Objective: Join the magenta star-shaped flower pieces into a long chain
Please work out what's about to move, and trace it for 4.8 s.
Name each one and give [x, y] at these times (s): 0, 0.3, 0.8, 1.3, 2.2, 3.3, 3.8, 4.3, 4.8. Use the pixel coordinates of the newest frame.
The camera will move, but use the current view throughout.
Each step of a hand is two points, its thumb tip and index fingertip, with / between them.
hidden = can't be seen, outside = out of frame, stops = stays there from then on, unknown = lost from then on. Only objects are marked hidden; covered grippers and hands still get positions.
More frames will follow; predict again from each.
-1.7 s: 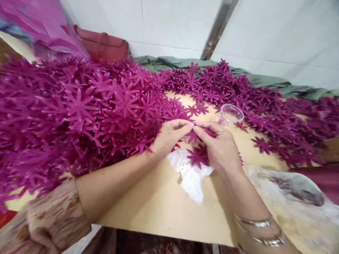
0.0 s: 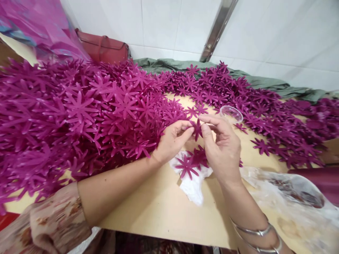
right hand: [205, 125]/[200, 119] [197, 128]/[194, 123] [198, 126]/[199, 125] [200, 127]/[198, 127] [199, 129]/[197, 130] [198, 128]/[201, 125] [202, 128]/[201, 128] [201, 129]/[200, 128] [201, 129]/[199, 130]

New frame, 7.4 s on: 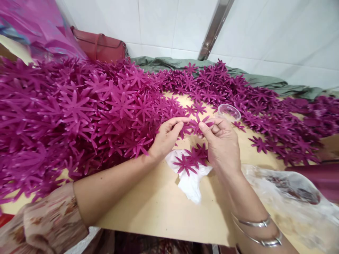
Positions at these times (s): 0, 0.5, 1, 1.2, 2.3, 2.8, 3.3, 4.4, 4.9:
magenta star-shaped flower piece: [201, 124] [193, 127] hidden hidden hidden hidden hidden hidden hidden
magenta star-shaped flower piece: hidden hidden [170, 111] [172, 111] [193, 125] [191, 126] [197, 126] [192, 123] [193, 125]
left hand: [183, 122]/[191, 121] [189, 123]/[188, 127] [172, 115]/[165, 102] [177, 116]/[168, 99] [193, 126]/[191, 128] [193, 128]/[191, 118] [195, 131]/[196, 125] [194, 121]/[189, 122] [194, 125]/[190, 128]
right hand: [199, 122]/[207, 125] [198, 121]/[201, 125] [204, 121]/[203, 112] [200, 121]/[199, 114] [195, 124]/[195, 130] [195, 124]/[200, 137] [194, 125]/[198, 134] [195, 124]/[194, 124] [194, 125]/[194, 125]

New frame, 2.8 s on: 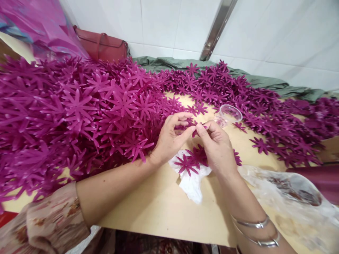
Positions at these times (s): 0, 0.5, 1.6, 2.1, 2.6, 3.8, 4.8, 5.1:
magenta star-shaped flower piece: [197, 157] [197, 157] [197, 157] [197, 157] [197, 157] [197, 157] [202, 155] [214, 129]
magenta star-shaped flower piece: [193, 126] [199, 127] [194, 123] [194, 125] [196, 128] [179, 113] hidden hidden
left hand: [194, 128]/[193, 118] [197, 131]/[198, 125] [196, 121]/[191, 122] [196, 125]/[192, 129] [198, 126]/[195, 128] [180, 117]/[177, 105] [193, 132]/[199, 129] [198, 132]/[198, 120]
right hand: [197, 124]/[202, 137] [196, 125]/[199, 134] [197, 124]/[196, 124] [195, 125]/[196, 126] [198, 124]/[199, 134] [204, 122]/[200, 117] [211, 153]/[209, 149] [215, 131]/[225, 129]

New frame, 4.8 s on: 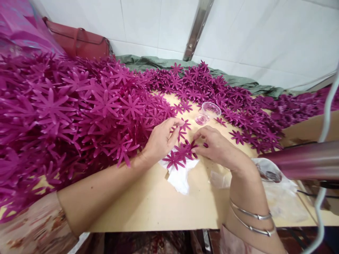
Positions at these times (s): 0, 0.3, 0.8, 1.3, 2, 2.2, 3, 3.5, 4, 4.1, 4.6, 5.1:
magenta star-shaped flower piece: [174, 159] [174, 159] [174, 159] [179, 133] [184, 128] [182, 127] [184, 125] [187, 128] [200, 127] [202, 126] [184, 128] [186, 126]
magenta star-shaped flower piece: [187, 150] [195, 125] [172, 113] [164, 110] [181, 128] [179, 127] [183, 125] [184, 124] [185, 124] [185, 124] hidden hidden
left hand: [179, 128]/[184, 125] [183, 129]/[182, 117] [172, 118]/[169, 115] [165, 113]/[165, 111] [185, 131]/[185, 129] [183, 128]/[181, 128] [182, 125]/[180, 123] [184, 126]/[176, 118] [181, 121]/[179, 121] [180, 121]/[179, 121] [188, 133]/[184, 125] [184, 130]/[185, 130]
right hand: [196, 147]/[194, 143] [198, 127]/[206, 124] [178, 144]/[182, 137] [179, 135]/[182, 130] [183, 130]/[180, 123] unknown

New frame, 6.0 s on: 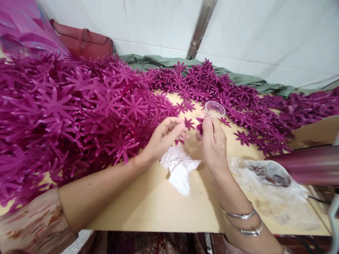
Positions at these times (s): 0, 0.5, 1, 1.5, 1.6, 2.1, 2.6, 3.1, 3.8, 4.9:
magenta star-shaped flower piece: [188, 124] [188, 125] [184, 123] [182, 121] [181, 121] [179, 122] [178, 123] [179, 124] [181, 120] [179, 118]
left hand: [187, 124]/[183, 125] [185, 122]/[180, 125] [180, 123]/[174, 120] [178, 121]/[176, 116] [178, 120]/[175, 117] [178, 120]/[175, 117] [177, 119]/[172, 120] [180, 120]/[176, 121] [177, 118]/[172, 122] [176, 117]/[176, 118]

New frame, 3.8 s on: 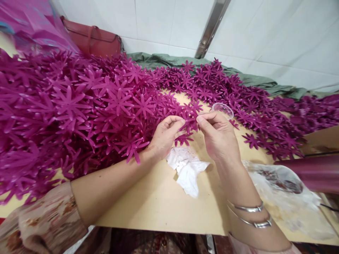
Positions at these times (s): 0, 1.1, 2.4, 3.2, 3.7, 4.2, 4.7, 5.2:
magenta star-shaped flower piece: hidden [191, 116] [197, 112] [191, 117] [183, 116] [185, 117] [188, 118] [202, 115]
left hand: [187, 119]/[181, 122] [186, 118]/[185, 119] [179, 113]/[179, 120] [177, 112]/[182, 118] [182, 119]/[174, 110] [184, 119]/[176, 114] [190, 120]/[183, 118] [175, 116]/[168, 112]
right hand: [197, 117]/[201, 120] [195, 115]/[195, 124] [200, 116]/[204, 111] [193, 117]/[193, 123] [198, 118]/[197, 110] [195, 120]/[194, 109] [193, 120]/[192, 124] [212, 111]/[205, 115]

